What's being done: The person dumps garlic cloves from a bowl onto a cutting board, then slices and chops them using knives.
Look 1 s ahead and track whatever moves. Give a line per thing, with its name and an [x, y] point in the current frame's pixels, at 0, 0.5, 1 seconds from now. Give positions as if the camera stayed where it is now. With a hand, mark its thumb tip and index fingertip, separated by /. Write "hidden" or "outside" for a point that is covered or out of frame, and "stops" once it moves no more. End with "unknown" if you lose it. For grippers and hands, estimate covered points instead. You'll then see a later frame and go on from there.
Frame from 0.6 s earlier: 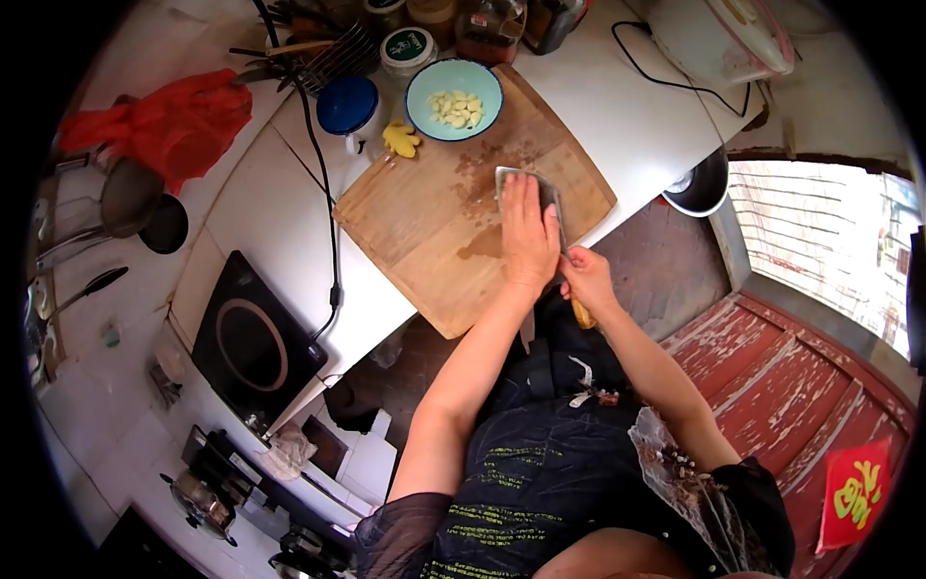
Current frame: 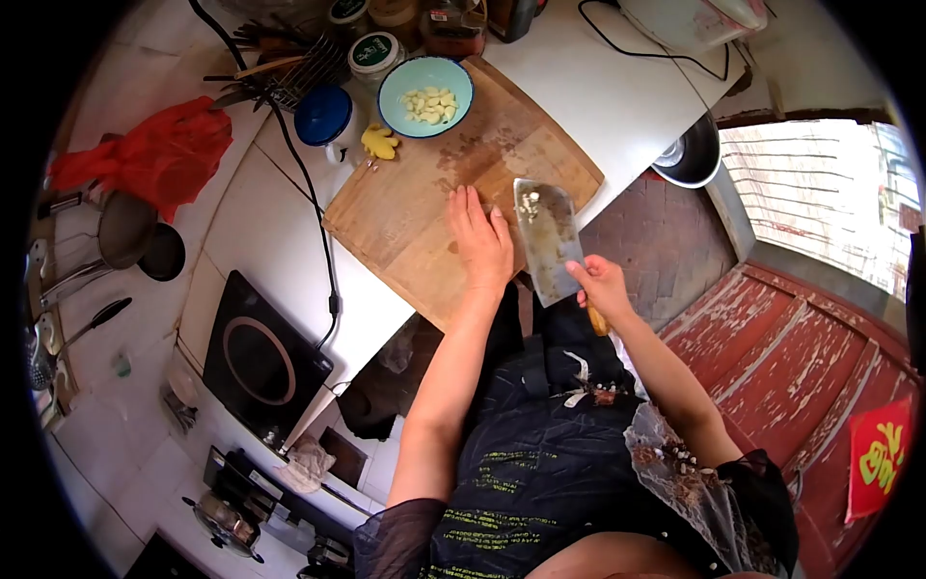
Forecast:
cleaver with wooden handle: [551, 246] [522, 252] [602, 261]
left hand: [494, 212]/[472, 189] [496, 210]/[474, 190] [599, 231]/[583, 203]
right hand: [569, 265]/[574, 274] [526, 269]/[546, 282] [607, 273]/[613, 287]

